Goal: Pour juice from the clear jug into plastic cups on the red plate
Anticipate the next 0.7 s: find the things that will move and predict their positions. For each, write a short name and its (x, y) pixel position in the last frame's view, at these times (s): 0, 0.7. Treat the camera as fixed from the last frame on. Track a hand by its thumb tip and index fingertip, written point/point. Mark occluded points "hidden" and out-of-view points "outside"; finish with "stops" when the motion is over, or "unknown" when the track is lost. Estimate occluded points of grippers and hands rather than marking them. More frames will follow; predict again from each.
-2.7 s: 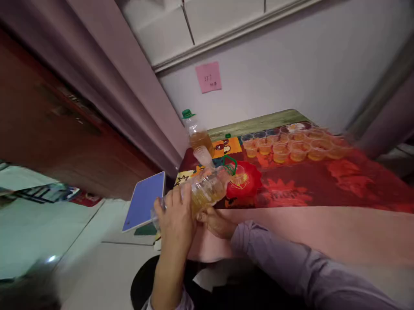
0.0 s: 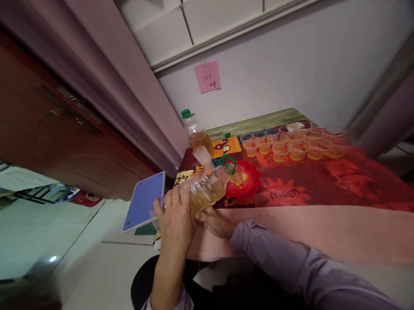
open clear juice jug with green handle: (197, 192) (186, 182)
right hand: (194, 217)/(187, 205) (191, 212)/(199, 189)

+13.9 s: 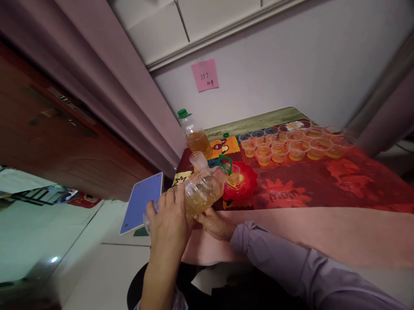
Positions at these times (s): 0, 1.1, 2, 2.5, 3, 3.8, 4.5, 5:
open clear juice jug with green handle: (195, 195) (196, 195) (193, 181) (172, 196) (178, 198) stops
small clear plastic cup: (234, 177) (234, 177) (234, 177) (234, 177) (229, 179) (244, 149) (247, 155) (247, 158)
left hand: (185, 210)/(181, 185) (185, 209)/(181, 185) (194, 205)/(169, 187) (192, 212)/(166, 208) (195, 212)/(166, 207) stops
right hand: (190, 218)/(187, 206) (191, 217)/(186, 207) (194, 206)/(196, 193) (193, 207)/(196, 194) (223, 179)/(225, 168) (239, 151)/(247, 138) (244, 158)/(254, 145) (241, 156)/(251, 144)

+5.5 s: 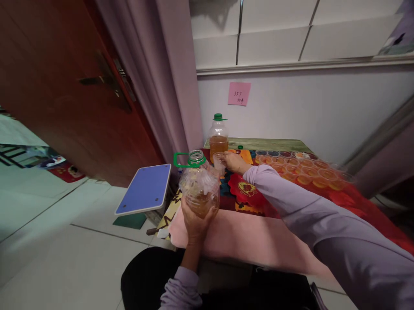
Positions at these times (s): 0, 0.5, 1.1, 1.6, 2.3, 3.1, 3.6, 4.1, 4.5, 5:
open clear juice jug with green handle: (199, 186) (200, 185) (199, 187) (200, 185) (199, 184) (211, 180) (222, 185) (221, 189) stops
small clear plastic cup: (219, 160) (222, 158) (221, 161) (232, 146) (249, 182) stops
left hand: (213, 206)/(183, 194) (213, 206)/(184, 194) (213, 206)/(184, 194) (213, 206)/(183, 194) (213, 205)/(183, 193) (217, 204)/(193, 185) (210, 206)/(206, 181) (211, 205)/(207, 182) (212, 204)/(209, 181) (213, 204)/(211, 180)
right hand: (222, 162)/(220, 160) (224, 161)/(224, 161) (223, 162)/(224, 164) (237, 149)/(237, 152) (252, 185)/(251, 178) (209, 208)/(212, 195) (219, 208)/(209, 198) stops

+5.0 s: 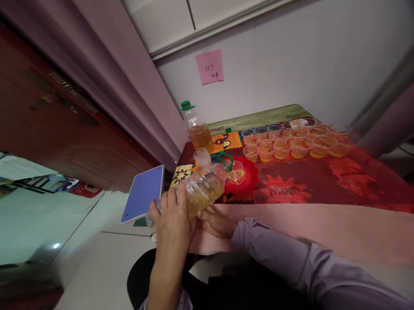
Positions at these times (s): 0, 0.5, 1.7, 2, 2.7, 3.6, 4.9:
open clear juice jug with green handle: (197, 191) (196, 192) (196, 191) (196, 191) (196, 191) (196, 191) (173, 182)
left hand: (189, 208)/(183, 184) (188, 209)/(183, 184) (189, 206)/(183, 182) (188, 206)/(184, 182) (188, 205)/(184, 181) (190, 206)/(184, 181) (189, 199)/(166, 194)
right hand: (194, 214)/(186, 204) (195, 214)/(184, 206) (196, 213)/(185, 207) (197, 212)/(184, 206) (197, 211)/(184, 205) (196, 211)/(184, 206) (194, 204)/(198, 187)

